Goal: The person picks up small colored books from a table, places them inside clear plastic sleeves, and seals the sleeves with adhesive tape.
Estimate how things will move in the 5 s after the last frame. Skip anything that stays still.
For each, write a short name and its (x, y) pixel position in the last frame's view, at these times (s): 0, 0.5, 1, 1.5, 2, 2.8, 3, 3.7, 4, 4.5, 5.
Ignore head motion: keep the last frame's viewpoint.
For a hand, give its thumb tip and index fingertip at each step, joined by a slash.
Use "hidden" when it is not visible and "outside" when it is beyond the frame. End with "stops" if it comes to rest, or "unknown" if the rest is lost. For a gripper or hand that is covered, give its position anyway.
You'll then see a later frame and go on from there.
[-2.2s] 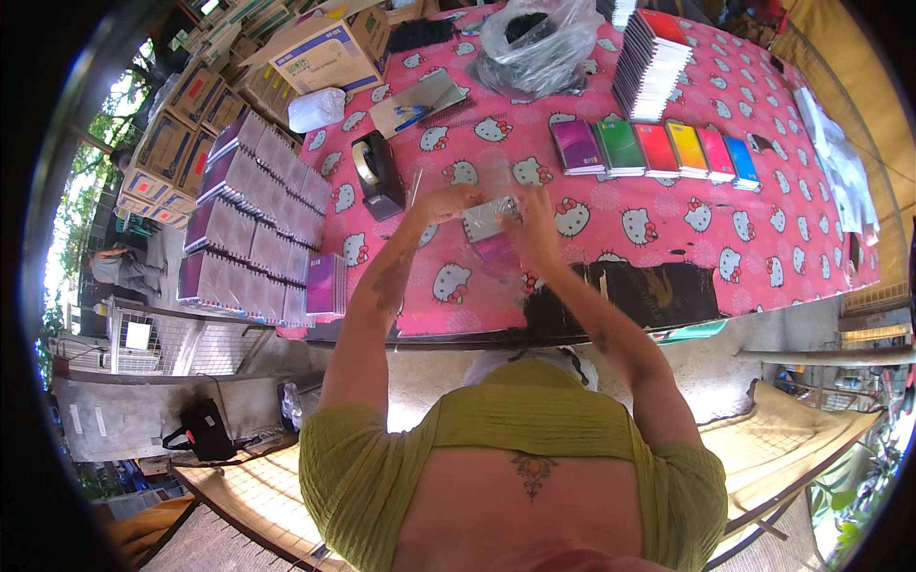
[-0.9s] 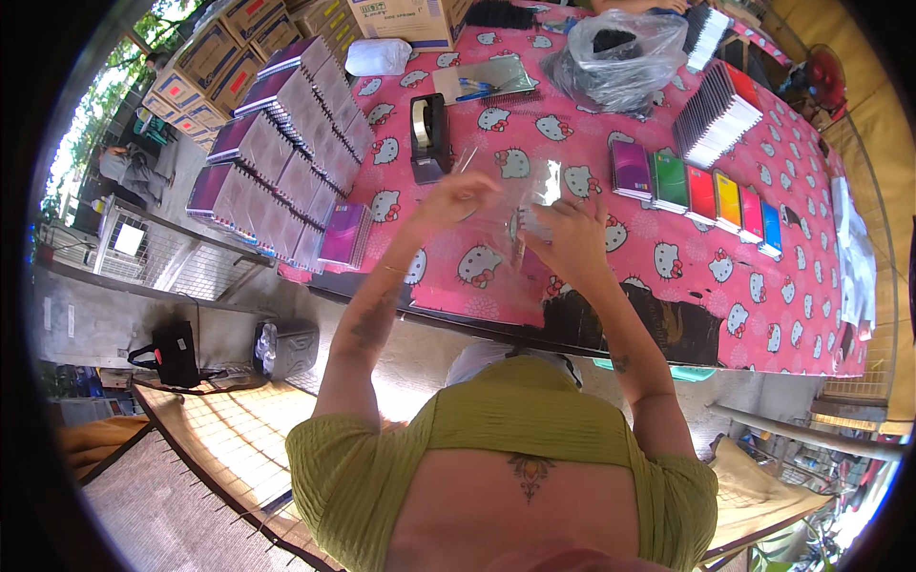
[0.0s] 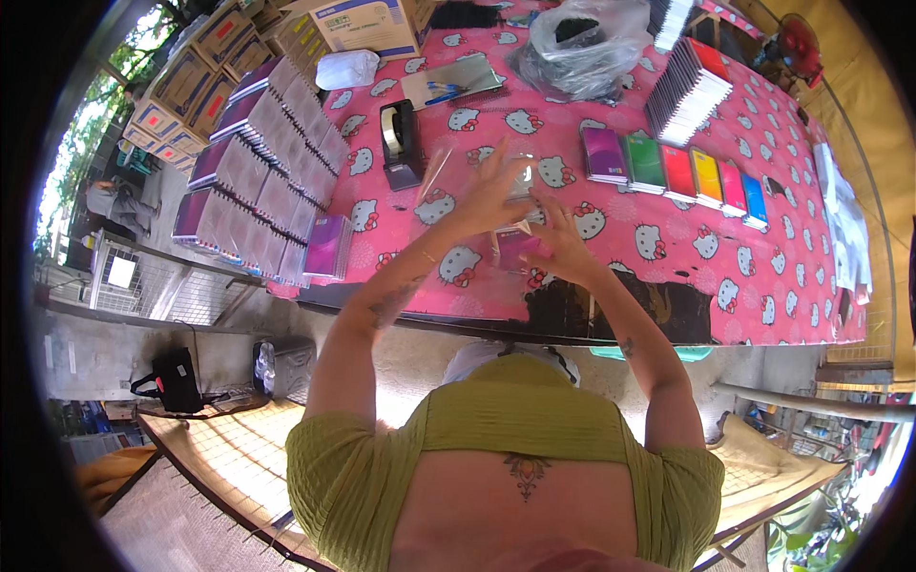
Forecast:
plastic-wrapped purple notebook bundle: (517, 240) (518, 238) (517, 237) (507, 230) (516, 227) (510, 228) (518, 227) (316, 229) (323, 238) (382, 230) (382, 230)
blue notebook: (754, 200) (754, 200) (754, 200) (754, 200) (754, 200) (754, 200) (754, 200) (754, 200) (754, 200) (768, 199) (737, 277)
pink notebook: (731, 186) (731, 186) (731, 186) (731, 186) (731, 186) (731, 186) (731, 186) (731, 186) (731, 186) (743, 186) (706, 256)
left hand: (527, 207)/(529, 169) (511, 216)/(510, 198) (511, 219)/(509, 203) (396, 162)/(386, 166) (395, 177)/(393, 176) (511, 198)/(510, 203) (479, 205)/(472, 190) (334, 246)/(311, 217) (369, 211)/(340, 183) (726, 229)/(739, 208) (691, 283)/(707, 270)
right hand: (527, 254)/(520, 221) (519, 217)/(514, 172) (525, 222)/(527, 191) (523, 214)/(526, 192) (528, 216)/(534, 193) (524, 213)/(534, 184) (526, 234)/(547, 201) (436, 293)/(429, 280) (625, 246)/(638, 228) (750, 225)/(754, 207) (725, 263)/(721, 254)

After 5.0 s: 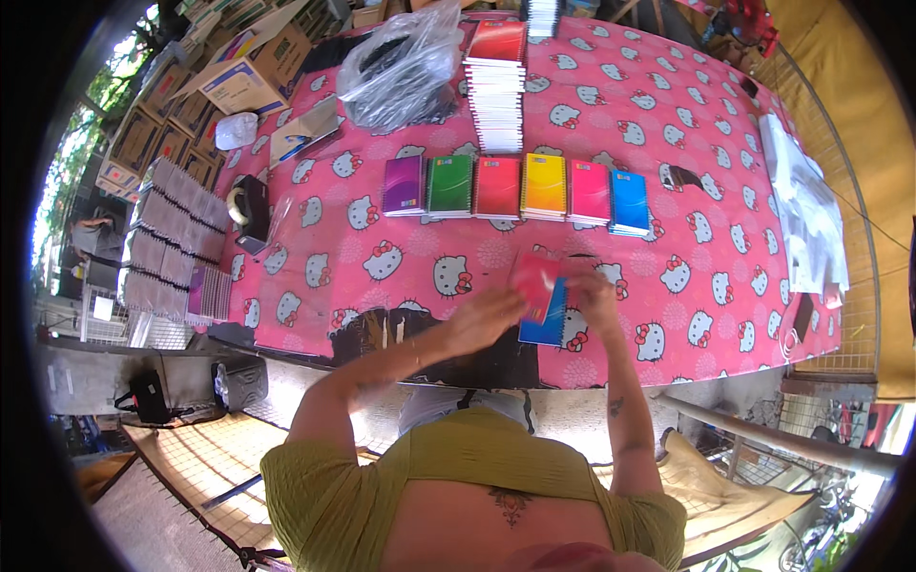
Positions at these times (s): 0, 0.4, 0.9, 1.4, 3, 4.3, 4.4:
pink notebook: (534, 283) (520, 296) (520, 296) hidden hidden hidden hidden
green notebook: (449, 184) (443, 181) (528, 307) (510, 323) hidden hidden hidden
red notebook: (497, 186) (491, 184) (552, 290) hidden hidden hidden hidden
pink notebook: (590, 190) (590, 190) (590, 192) (533, 294) hidden hidden hidden
yellow notebook: (544, 184) (544, 184) (544, 184) (518, 266) (520, 334) hidden hidden
purple notebook: (402, 184) (402, 184) (402, 184) (402, 184) (528, 258) hidden hidden
left hand: (513, 317)/(532, 301) (448, 211)/(453, 187) (557, 245)/(537, 239) (534, 215)/(526, 212) (455, 229)/(453, 216) (424, 303)/(412, 246) (424, 300)/(415, 244)
right hand: (580, 286)/(571, 276) (508, 225)/(497, 203) (597, 232)/(596, 207) (549, 305)/(546, 289) (533, 258)/(549, 249) (486, 288)/(472, 236) (444, 300)/(464, 240)

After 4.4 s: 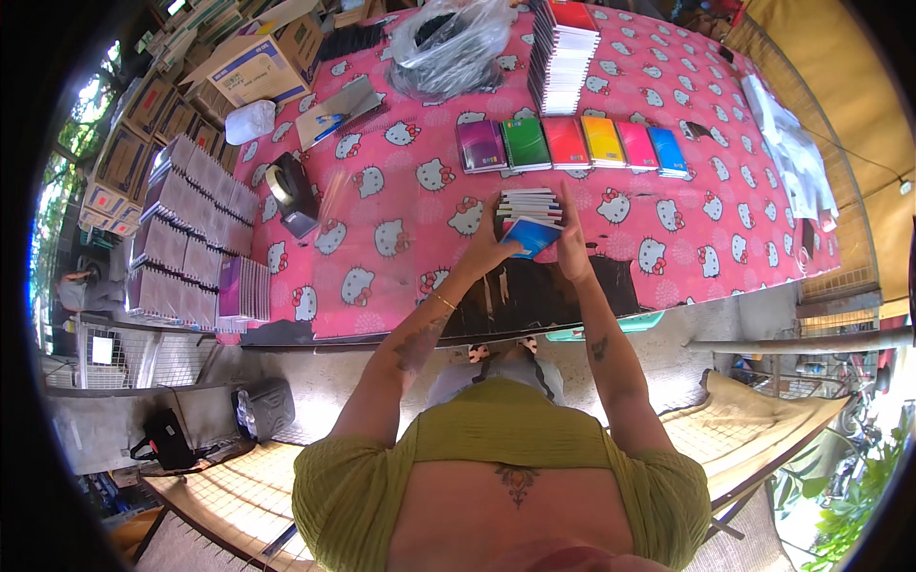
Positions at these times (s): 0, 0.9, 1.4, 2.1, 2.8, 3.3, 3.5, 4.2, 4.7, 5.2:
notebook stack with blue cover: (531, 223) (526, 224) (450, 222) (397, 231) (389, 233) stops
clear plastic sleeve: (369, 236) (369, 236) (369, 236) (369, 236) (386, 241) (384, 237) (380, 228) (382, 221) stops
left hand: (523, 246)/(503, 194) (527, 247)/(514, 191) (452, 229)/(416, 201) (391, 215)/(372, 237) (364, 296)/(361, 289) (358, 283)/(359, 274) (347, 257)/(350, 251) (349, 232)/(354, 234) (385, 185)/(385, 186) (393, 181)/(395, 175)
right hand: (572, 227)/(562, 181) (517, 247)/(535, 211) (463, 249)/(472, 197) (453, 258)/(446, 220) (434, 289)/(427, 283) (434, 265)/(427, 257) (436, 239)/(435, 227) (429, 236)/(433, 230) (376, 282)/(370, 249) (383, 277)/(374, 247)

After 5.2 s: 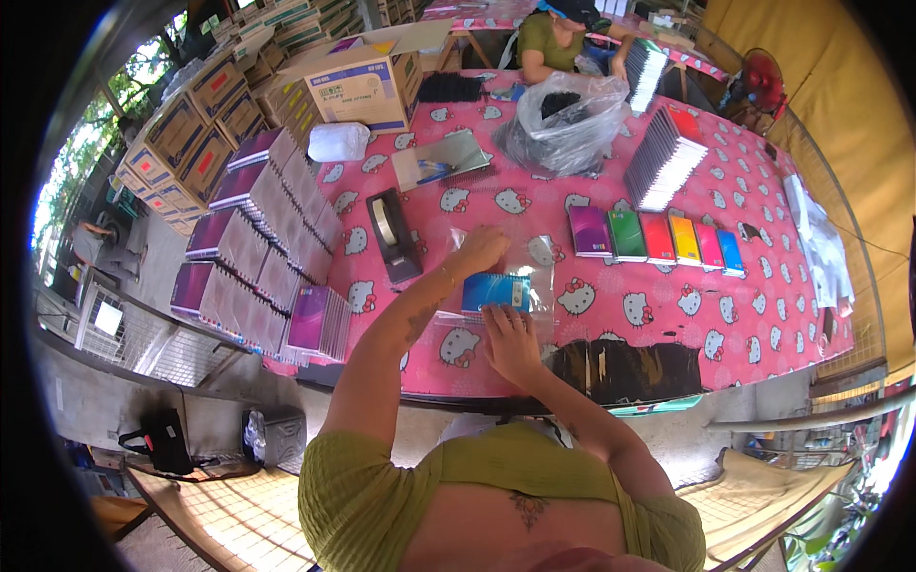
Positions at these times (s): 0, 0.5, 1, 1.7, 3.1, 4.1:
clear plastic sleeve: (499, 282) (504, 289) (497, 291) (495, 298) (514, 304) (534, 318)
left hand: (502, 248)/(504, 241) (499, 295)/(503, 287) (495, 309)/(505, 292) (429, 283)/(419, 267) (481, 328)/(462, 328) (385, 252)/(383, 250)
right hand: (490, 341)/(488, 310) (486, 340)/(486, 310) (528, 305)/(535, 274) (512, 321)/(510, 305) (498, 323)/(497, 295) (532, 286)/(529, 273)

